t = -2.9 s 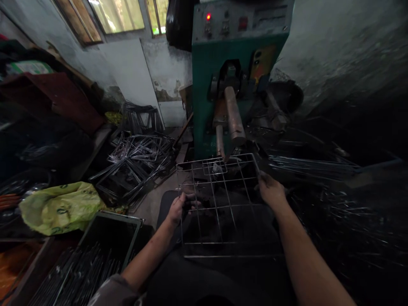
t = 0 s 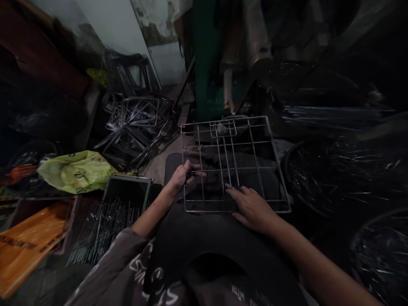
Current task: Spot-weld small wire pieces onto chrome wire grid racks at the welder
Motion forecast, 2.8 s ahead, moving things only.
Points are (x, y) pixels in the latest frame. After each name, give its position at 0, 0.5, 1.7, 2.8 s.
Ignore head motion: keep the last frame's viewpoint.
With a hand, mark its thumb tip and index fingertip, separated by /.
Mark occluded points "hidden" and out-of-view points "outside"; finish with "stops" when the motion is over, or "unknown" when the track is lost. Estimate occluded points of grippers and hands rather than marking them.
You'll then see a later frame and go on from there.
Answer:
chrome wire grid rack: (232, 164) (236, 162) (239, 144) (232, 122)
long narrow wire piece: (230, 162) (236, 157) (238, 139) (237, 127)
left hand: (189, 159)/(201, 167) (192, 156)/(204, 164) (195, 137)/(206, 146) (189, 123)/(203, 128)
right hand: (236, 210)/(224, 191) (235, 207)/(226, 190) (238, 187)/(229, 167) (255, 154)/(254, 148)

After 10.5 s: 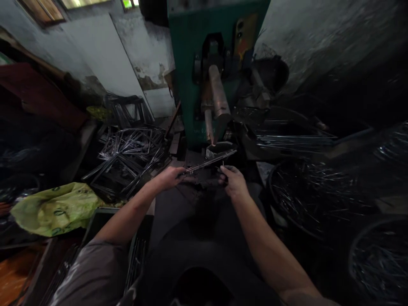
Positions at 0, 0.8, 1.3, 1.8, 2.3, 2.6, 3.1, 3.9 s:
chrome wire grid rack: (207, 164) (205, 163) (205, 160) (205, 157) (204, 153) (204, 154) (204, 154) (210, 150)
small wire piece: hidden (215, 161) (215, 158) (214, 154) (213, 149) (214, 149) (214, 149) hidden
left hand: (185, 177)/(187, 175) (183, 177)/(185, 177) (183, 175)/(184, 175) (182, 172)/(181, 174) (183, 169)/(183, 171) (184, 168)/(184, 170) (185, 167)/(187, 169) (191, 166)/(192, 169)

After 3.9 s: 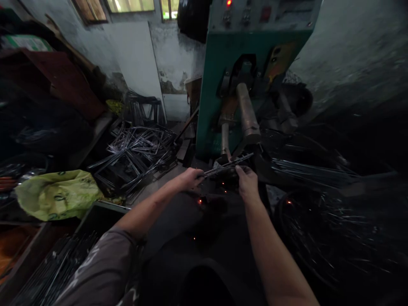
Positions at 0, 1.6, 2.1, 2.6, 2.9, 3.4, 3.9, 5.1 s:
chrome wire grid rack: (226, 167) hidden (222, 170) (235, 174) (250, 175) (245, 169) (243, 163) (247, 157)
small wire piece: hidden hidden (338, 304) (261, 221) (236, 184) (231, 178) (230, 171) hidden
right hand: (235, 166)/(236, 168) outside (344, 305)/outside (265, 217)/(263, 218) (234, 182)/(232, 185) (230, 179)/(230, 181) (228, 172)/(228, 173) (226, 175)/(228, 178)

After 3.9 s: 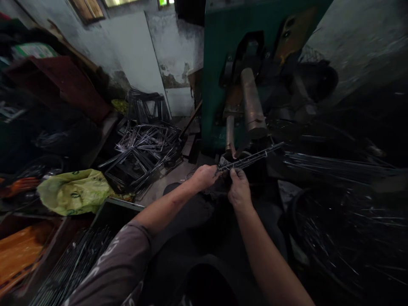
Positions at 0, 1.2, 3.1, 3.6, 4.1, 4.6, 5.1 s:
chrome wire grid rack: (249, 159) (253, 153) (162, 202) (135, 277) hidden hidden hidden
chrome wire grid panel: hidden hidden hidden hidden (169, 215) (210, 226) (214, 227)
left hand: (221, 173)/(215, 174) (229, 166)/(224, 168) (127, 210)/(129, 217) (114, 305)/outside (127, 240)/(143, 241) (174, 230)/(176, 219) (174, 233)/(171, 226)

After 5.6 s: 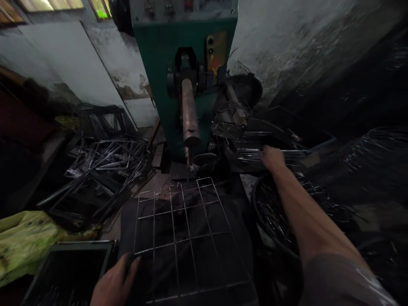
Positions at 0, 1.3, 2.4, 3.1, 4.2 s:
chrome wire grid panel: (185, 238) (191, 246) (190, 237) (183, 240) (184, 240)
rectangular wire frame: hidden (219, 245) (190, 239) (184, 240) (184, 240)
left hand: (136, 262)/(133, 260) (149, 282)/(149, 287) (140, 242)/(138, 243) (136, 240)/(135, 237) (151, 217)/(150, 217)

